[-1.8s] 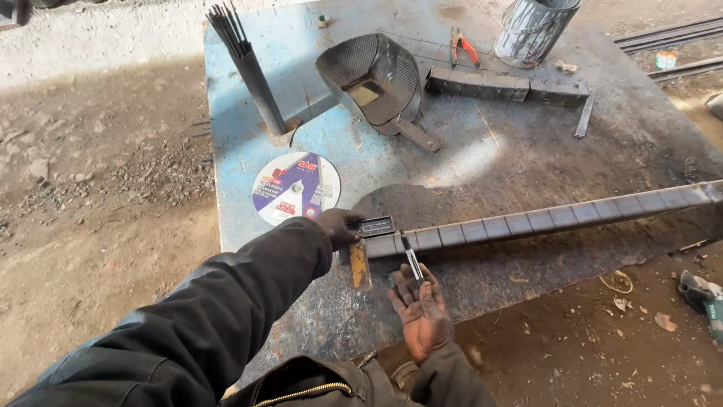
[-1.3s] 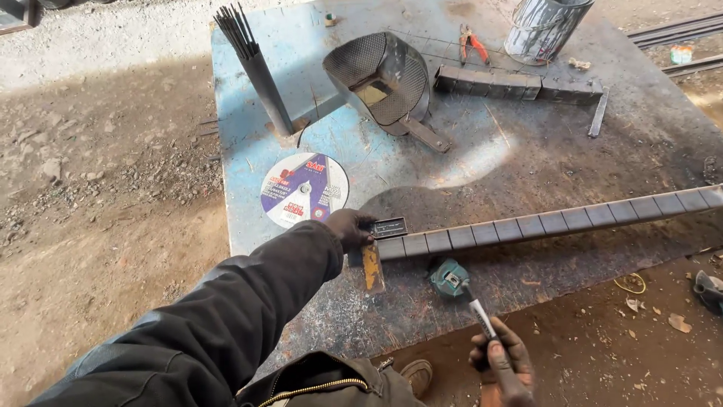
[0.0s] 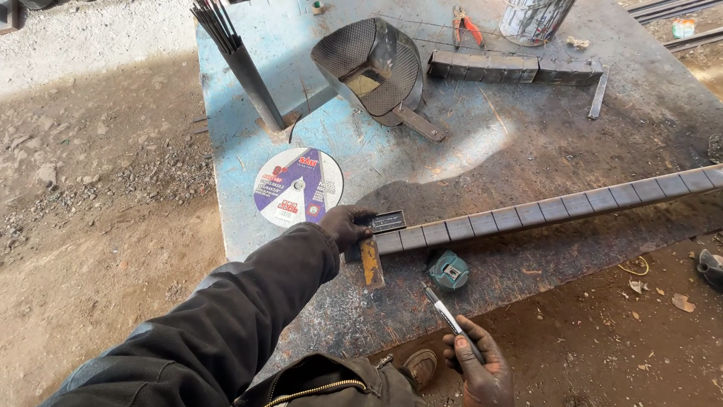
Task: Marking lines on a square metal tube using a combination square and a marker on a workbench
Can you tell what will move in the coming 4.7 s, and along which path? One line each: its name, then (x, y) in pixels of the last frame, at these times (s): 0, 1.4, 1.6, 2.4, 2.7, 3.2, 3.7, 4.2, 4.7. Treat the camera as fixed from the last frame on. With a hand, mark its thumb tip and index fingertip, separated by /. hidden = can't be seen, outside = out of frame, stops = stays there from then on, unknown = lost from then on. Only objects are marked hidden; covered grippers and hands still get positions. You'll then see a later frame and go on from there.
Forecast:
white and black marker: (452, 322) (412, 273) (406, 265) (397, 262) (387, 252) (423, 300) (426, 320) stops
right hand: (460, 341)/(461, 320) (414, 292)/(416, 271) (408, 279)/(410, 262) (398, 269)/(397, 258) (389, 262)/(386, 248) (423, 310)/(422, 291) (427, 330)/(429, 311) (422, 332)/(427, 313) (421, 332)/(425, 313)

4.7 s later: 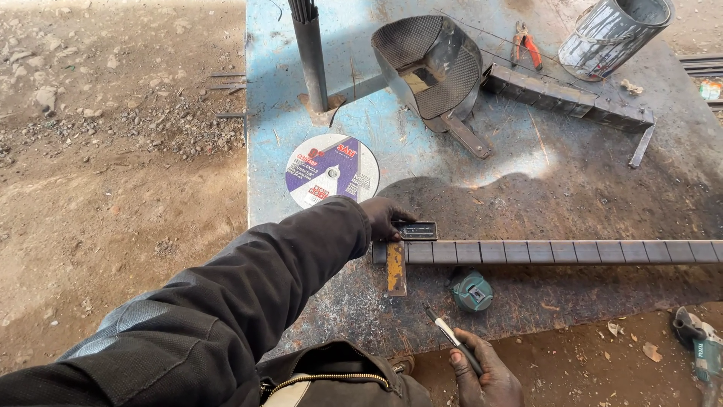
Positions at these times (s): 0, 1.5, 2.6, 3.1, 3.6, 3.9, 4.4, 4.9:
white and black marker: (453, 339) (381, 272) (370, 257) (372, 265) (422, 298) (474, 351) (587, 383) outside
try square with yellow blade: (399, 250) (400, 248) (399, 248) (399, 247) (399, 247) (420, 194) (425, 199) (425, 199)
left hand: (397, 239)/(416, 218) (395, 241)/(414, 220) (395, 237)/(413, 220) (395, 236)/(414, 221) (394, 235)/(412, 222) (396, 190)/(393, 182) (391, 312)/(389, 305) outside
right hand: (453, 352)/(457, 333) (373, 290)/(378, 271) (360, 274)/(369, 261) (367, 277)/(373, 274) (415, 305)/(420, 291) (472, 357)/(478, 341) outside/(591, 372) outside

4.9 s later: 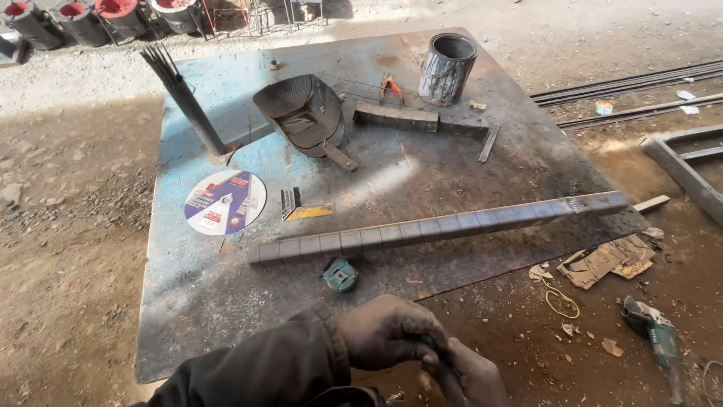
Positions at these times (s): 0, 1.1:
white and black marker: (443, 369) (509, 354)
left hand: (436, 357)/(444, 348) (436, 335)/(430, 329)
right hand: (427, 359)/(420, 349) (529, 367)/(524, 350)

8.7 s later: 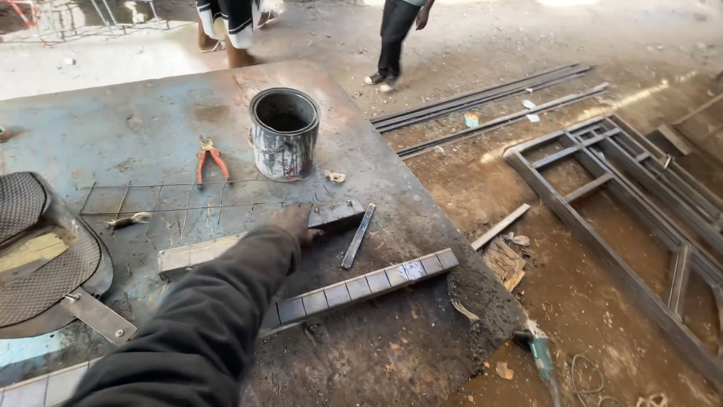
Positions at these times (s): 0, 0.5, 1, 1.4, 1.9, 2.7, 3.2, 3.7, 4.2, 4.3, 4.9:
white and black marker: hidden hidden outside (431, 387) hidden hidden (370, 282) (384, 295) (402, 298) (413, 302) (443, 320)
long marked square metal tube: (269, 319) (269, 319) (269, 319) (269, 319) (269, 319) (269, 319) (313, 310) (330, 310) (331, 314) (329, 312) (299, 322)
short bent notched metal tube: (265, 235) (321, 365) (306, 394) (323, 404) (347, 400) (340, 396) (334, 397) (334, 397) (317, 400) (311, 398) (263, 267)
left hand: (321, 234)/(308, 213) (377, 384)/(365, 346) outside/(340, 349) outside/(297, 404) outside/(325, 380) (375, 401)/(357, 360) (374, 403)/(349, 361) outside/(355, 358) outside/(337, 365) (353, 406)/(332, 366) (314, 263)/(296, 245)

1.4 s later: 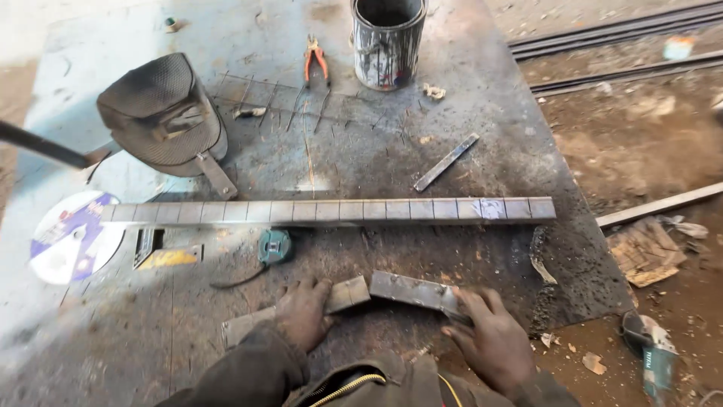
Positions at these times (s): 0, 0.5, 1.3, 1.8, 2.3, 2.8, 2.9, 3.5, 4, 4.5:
white and black marker: (458, 323) hidden hidden (428, 207) (442, 225) (456, 231) (468, 239) (493, 265) (432, 182) (455, 179)
long marked square metal tube: (316, 211) (316, 211) (316, 211) (313, 218) (344, 228) (342, 226) (343, 223) (344, 221) (346, 213) (312, 223)
short bent notched metal tube: (345, 294) (366, 298) (363, 294) (360, 295) (360, 295) (351, 294) (348, 292) (320, 162) (309, 156) (309, 156)
left hand: (335, 322)/(329, 288) (343, 315)/(355, 278) (398, 314)/(392, 274) (398, 316)/(388, 274) (393, 319)/(394, 272) (381, 314)/(378, 275) (385, 315)/(376, 275) (372, 172)/(360, 151) (345, 226)/(322, 185) (315, 245)/(312, 212)
right hand: (445, 332)/(458, 292) (472, 307)/(466, 286) (467, 270)/(460, 244) (426, 231)/(422, 195) (449, 238)/(438, 207) (455, 238)/(449, 207) (466, 246)/(463, 220) (482, 264)/(480, 252) (440, 185)/(433, 180) (456, 167)/(449, 163)

